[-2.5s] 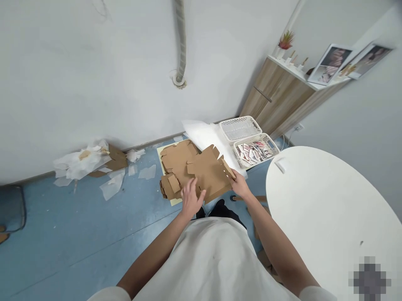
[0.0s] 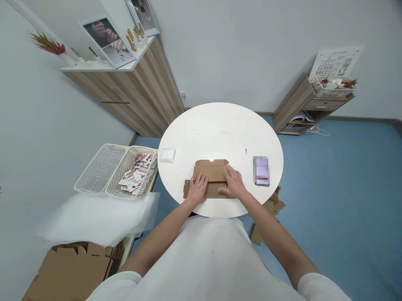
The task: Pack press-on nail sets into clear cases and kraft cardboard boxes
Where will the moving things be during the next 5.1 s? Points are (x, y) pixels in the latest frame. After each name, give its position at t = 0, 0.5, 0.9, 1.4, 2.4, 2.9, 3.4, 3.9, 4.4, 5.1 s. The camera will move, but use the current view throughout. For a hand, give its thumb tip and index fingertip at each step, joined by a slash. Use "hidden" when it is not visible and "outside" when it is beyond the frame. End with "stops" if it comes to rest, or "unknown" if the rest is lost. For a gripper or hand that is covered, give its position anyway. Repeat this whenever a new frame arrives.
kraft cardboard box: (212, 179) (211, 178) (211, 178) (211, 180) (212, 180) (212, 180) (213, 179) (217, 173) (219, 172) (219, 169)
left hand: (205, 197)/(210, 178) (190, 196)/(185, 186) (202, 192)/(196, 185) (196, 192)/(195, 189) (206, 205)/(201, 177) (209, 206)/(202, 178) (208, 206)/(202, 178) (205, 193)/(206, 170) (207, 193)/(206, 169) (168, 165)/(162, 158)
right hand: (220, 188)/(223, 170) (219, 201)/(217, 175) (215, 201)/(214, 176) (216, 206)/(214, 178) unknown

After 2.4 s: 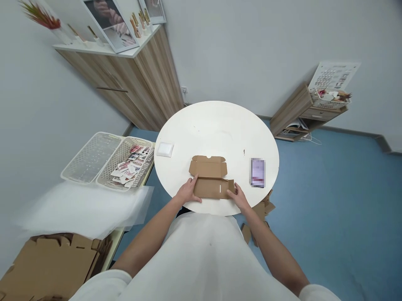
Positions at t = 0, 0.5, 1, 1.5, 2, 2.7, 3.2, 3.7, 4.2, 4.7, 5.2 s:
kraft cardboard box: (209, 178) (209, 178) (210, 177) (215, 172) (217, 170) stops
white foam-wrapped nail case: (165, 149) (165, 149) (165, 149) (165, 149) (165, 149) (165, 149) (166, 152) (204, 158) (217, 174) stops
left hand: (202, 203)/(198, 175) (205, 203)/(199, 175) (204, 204)/(199, 175) (201, 191)/(203, 168) (203, 191)/(204, 167) (166, 159)/(159, 152) (161, 154)/(163, 153) (197, 166)/(198, 159) (215, 178)/(213, 181) (212, 181)/(210, 175) (212, 179)/(212, 173)

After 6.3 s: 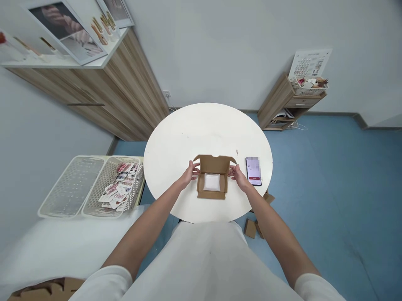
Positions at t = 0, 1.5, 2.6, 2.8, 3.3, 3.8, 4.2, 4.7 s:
kraft cardboard box: (213, 176) (211, 178) (209, 183) (211, 183) stops
left hand: (190, 162)/(200, 164) (195, 184)/(192, 180) (199, 189)/(194, 173) (202, 201)/(196, 178) (202, 192)/(199, 180) (201, 179)/(199, 176) (201, 179)/(200, 175) (199, 182)/(201, 173)
right hand: (237, 165)/(226, 168) (225, 164)/(224, 168) (222, 191)/(220, 178) (222, 192)/(222, 178) (224, 187)/(223, 177) (227, 174)/(224, 175) (229, 174)/(228, 182) (229, 178)/(223, 172)

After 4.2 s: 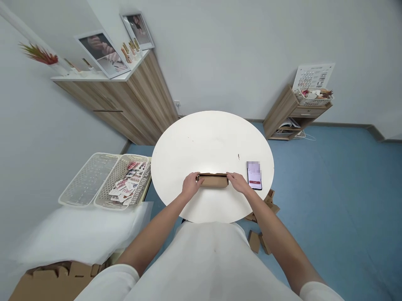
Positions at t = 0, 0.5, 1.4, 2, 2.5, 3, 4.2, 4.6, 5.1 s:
kraft cardboard box: (213, 180) (212, 181) (213, 181) (210, 185) (205, 194) (217, 192) (267, 211) (261, 209) (261, 209)
left hand: (202, 179)/(201, 175) (200, 182)/(202, 173) (203, 183)/(199, 173) (204, 190)/(201, 182) (201, 202)/(191, 192) (202, 203)/(198, 190) (290, 223)/(285, 208) (280, 230)/(270, 215) (247, 225)/(238, 216)
right hand: (229, 175)/(228, 183) (229, 179)/(224, 174) (228, 183)/(228, 177) (225, 191)/(226, 183) (223, 204)/(230, 194) (221, 206)/(229, 194) (309, 234)/(318, 229) (300, 243)/(306, 237) (278, 240)/(281, 229)

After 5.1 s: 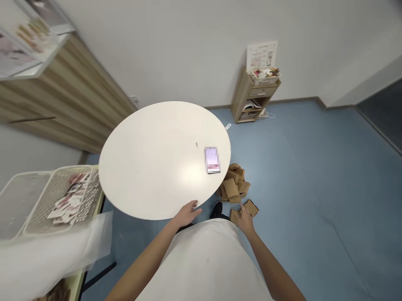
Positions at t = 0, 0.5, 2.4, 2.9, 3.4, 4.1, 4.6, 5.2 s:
press-on nail set card: hidden hidden (61, 208) (51, 207) (99, 198) (136, 188) (115, 197) (117, 191)
left hand: (200, 210)/(197, 203) (125, 233)/(127, 223) (51, 212)/(70, 206) (42, 213)/(59, 208) (98, 200)/(100, 202) (133, 197)/(136, 200) (111, 196)/(110, 200) (112, 202)/(115, 193)
right hand: (236, 213)/(239, 203) (157, 218)/(157, 213) (72, 210)/(78, 198) (62, 207)/(62, 199) (111, 191)/(116, 184) (142, 185)/(146, 184) (123, 187)/(127, 184) (127, 191)/(131, 189)

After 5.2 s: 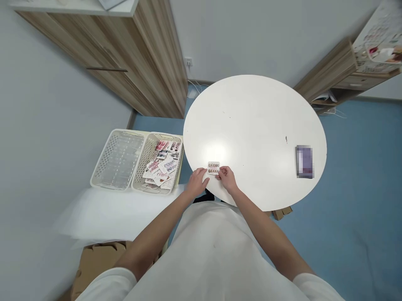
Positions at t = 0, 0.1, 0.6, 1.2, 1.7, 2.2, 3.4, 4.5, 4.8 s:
press-on nail set card: (214, 169) (213, 169) (213, 168) (206, 160) (207, 162) (206, 158) (201, 153) stops
left hand: (210, 179)/(209, 171) (211, 183)/(210, 174) (213, 184)/(213, 174) (205, 173)/(203, 162) (204, 165)/(204, 155) (202, 168)/(205, 161) (200, 170)/(200, 161) (136, 227)/(124, 214) (141, 207)/(139, 196)
right hand: (220, 171)/(220, 169) (219, 172)/(219, 170) (216, 181)/(215, 174) (208, 173)/(208, 164) (209, 167)/(210, 159) (207, 169)/(209, 162) (207, 172)/(207, 161) (161, 198)/(154, 192) (155, 186)/(153, 181)

